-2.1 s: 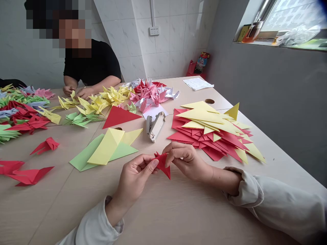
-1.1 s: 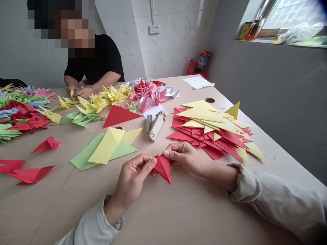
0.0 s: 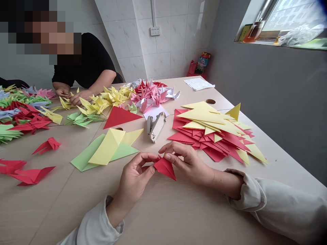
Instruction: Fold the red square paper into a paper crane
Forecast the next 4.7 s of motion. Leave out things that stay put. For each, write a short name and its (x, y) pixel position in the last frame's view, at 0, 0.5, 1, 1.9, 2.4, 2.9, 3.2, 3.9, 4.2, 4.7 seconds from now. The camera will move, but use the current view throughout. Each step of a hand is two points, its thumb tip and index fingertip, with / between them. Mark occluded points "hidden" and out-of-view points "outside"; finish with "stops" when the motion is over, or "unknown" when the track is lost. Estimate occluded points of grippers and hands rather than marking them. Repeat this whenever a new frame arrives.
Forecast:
red paper crane: (165, 167) (167, 171) (164, 169) (158, 162) (155, 163) (164, 168) (163, 167) (166, 165) (159, 151) (160, 151)
left hand: (158, 164)/(158, 160) (160, 167)/(163, 163) (163, 166)/(160, 170) (156, 158)/(159, 164) (152, 154)/(152, 167) (170, 172)/(166, 176) (171, 173)/(168, 177) (167, 167)/(169, 169) (156, 159)/(157, 161) (160, 162)/(163, 158)
right hand: (167, 155)/(166, 162) (166, 160)/(170, 164) (163, 160)/(166, 166) (159, 171)/(174, 175) (161, 163)/(173, 172) (165, 159)/(180, 164) (165, 157)/(174, 165) (168, 156)/(178, 161) (165, 158)/(168, 155) (166, 150)/(169, 151)

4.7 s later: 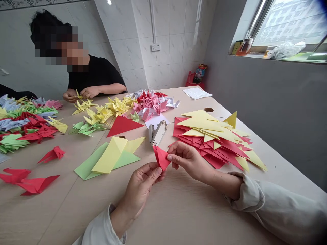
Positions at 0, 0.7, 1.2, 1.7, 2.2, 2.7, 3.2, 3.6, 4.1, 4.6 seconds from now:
red paper crane: (161, 158) (157, 161) (158, 170) (160, 162) (157, 161) (158, 165) (160, 161) (163, 162) (169, 171) (169, 176)
left hand: (162, 169)/(165, 165) (161, 170)/(163, 164) (158, 168)/(164, 172) (164, 175)/(170, 170) (162, 172)/(167, 164) (163, 175)/(167, 164) (162, 172)/(167, 168) (163, 172)/(163, 167) (170, 178)/(169, 173) (174, 184)/(168, 190)
right hand: (168, 156)/(170, 157) (171, 161)/(169, 161) (168, 169)/(168, 171) (165, 163)/(170, 162) (166, 165)/(165, 159) (168, 175)/(169, 172) (168, 161)/(165, 164) (165, 168)/(171, 168) (164, 170)/(170, 176) (167, 162)/(175, 172)

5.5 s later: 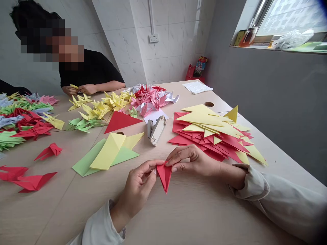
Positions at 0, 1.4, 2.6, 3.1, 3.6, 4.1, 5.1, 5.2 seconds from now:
red paper crane: (165, 175) (166, 165) (166, 172) (165, 171) (167, 166) (163, 168) (166, 173) (167, 168)
left hand: (157, 169)/(164, 163) (162, 172)/(165, 157) (163, 172)/(163, 170) (160, 168)/(161, 170) (162, 172)/(162, 158) (160, 165)/(161, 160) (162, 172)/(165, 162) (164, 175)/(165, 170)
right hand: (175, 171)/(167, 168) (172, 167)/(168, 167) (170, 163)/(170, 167) (167, 166)/(170, 165) (169, 160)/(175, 160) (166, 170)/(161, 162) (168, 164)/(164, 168) (169, 161)/(162, 160)

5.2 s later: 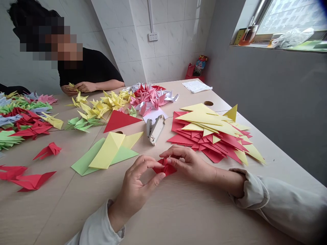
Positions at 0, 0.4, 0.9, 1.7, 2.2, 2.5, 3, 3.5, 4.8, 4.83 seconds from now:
red paper crane: (166, 167) (164, 160) (161, 171) (164, 190) (167, 187) (167, 187) (164, 184) stops
left hand: (162, 174)/(163, 169) (159, 168)/(158, 161) (158, 181)/(163, 178) (170, 178)/(168, 181) (170, 172)/(171, 179) (169, 171)/(168, 178) (162, 170)/(166, 170) stops
right hand: (167, 161)/(161, 159) (168, 159)/(166, 157) (175, 167)/(169, 170) (168, 172)/(167, 173) (171, 172)/(168, 168) (175, 170)/(170, 171) (172, 172)/(168, 171) (171, 168)/(170, 168) (170, 172)/(168, 172) (170, 172)/(168, 172)

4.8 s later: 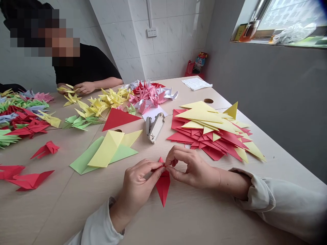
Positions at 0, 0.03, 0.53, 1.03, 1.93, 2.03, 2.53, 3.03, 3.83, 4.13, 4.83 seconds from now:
red paper crane: (163, 181) (163, 181) (163, 181) (163, 180) (148, 182) (116, 165) (35, 182) stops
yellow paper sheet: (202, 116) (202, 116) (202, 116) (202, 116) (202, 116) (202, 116) (202, 116) (199, 111) (201, 120) (175, 161) (171, 180)
left hand: (162, 169)/(166, 168) (162, 169)/(166, 168) (161, 168)/(164, 167) (163, 167)/(164, 167) (140, 162)/(142, 166) (101, 152)/(101, 153) (152, 186)/(162, 183) (170, 184)/(176, 186) (162, 176)/(167, 161) (161, 177)/(171, 173) (156, 202)/(168, 196)
right hand: (170, 170)/(168, 170) (170, 170)/(168, 170) (174, 167)/(170, 169) (170, 167)/(169, 170) (173, 174)/(172, 175) (174, 174)/(173, 175) (170, 172)/(170, 173) (201, 122)/(202, 119) (206, 134)/(206, 138) (194, 185)/(188, 188) (202, 194)/(188, 196)

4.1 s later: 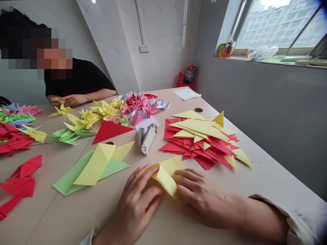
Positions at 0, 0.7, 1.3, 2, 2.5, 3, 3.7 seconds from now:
yellow paper sheet: (168, 173) (164, 194) (174, 203) (176, 198) (175, 199) (175, 199) (173, 197)
left hand: (152, 192)/(163, 188) (148, 221)/(161, 214) (162, 231)/(167, 209) outside/(184, 212) outside/(184, 210) outside/(183, 210) (181, 242)/(187, 210)
right hand: (186, 198)/(181, 202) (195, 209)/(181, 212) (184, 200)/(179, 201) (176, 185)/(179, 188) (176, 184)/(179, 188) (178, 185)/(181, 188) (196, 186)/(181, 163)

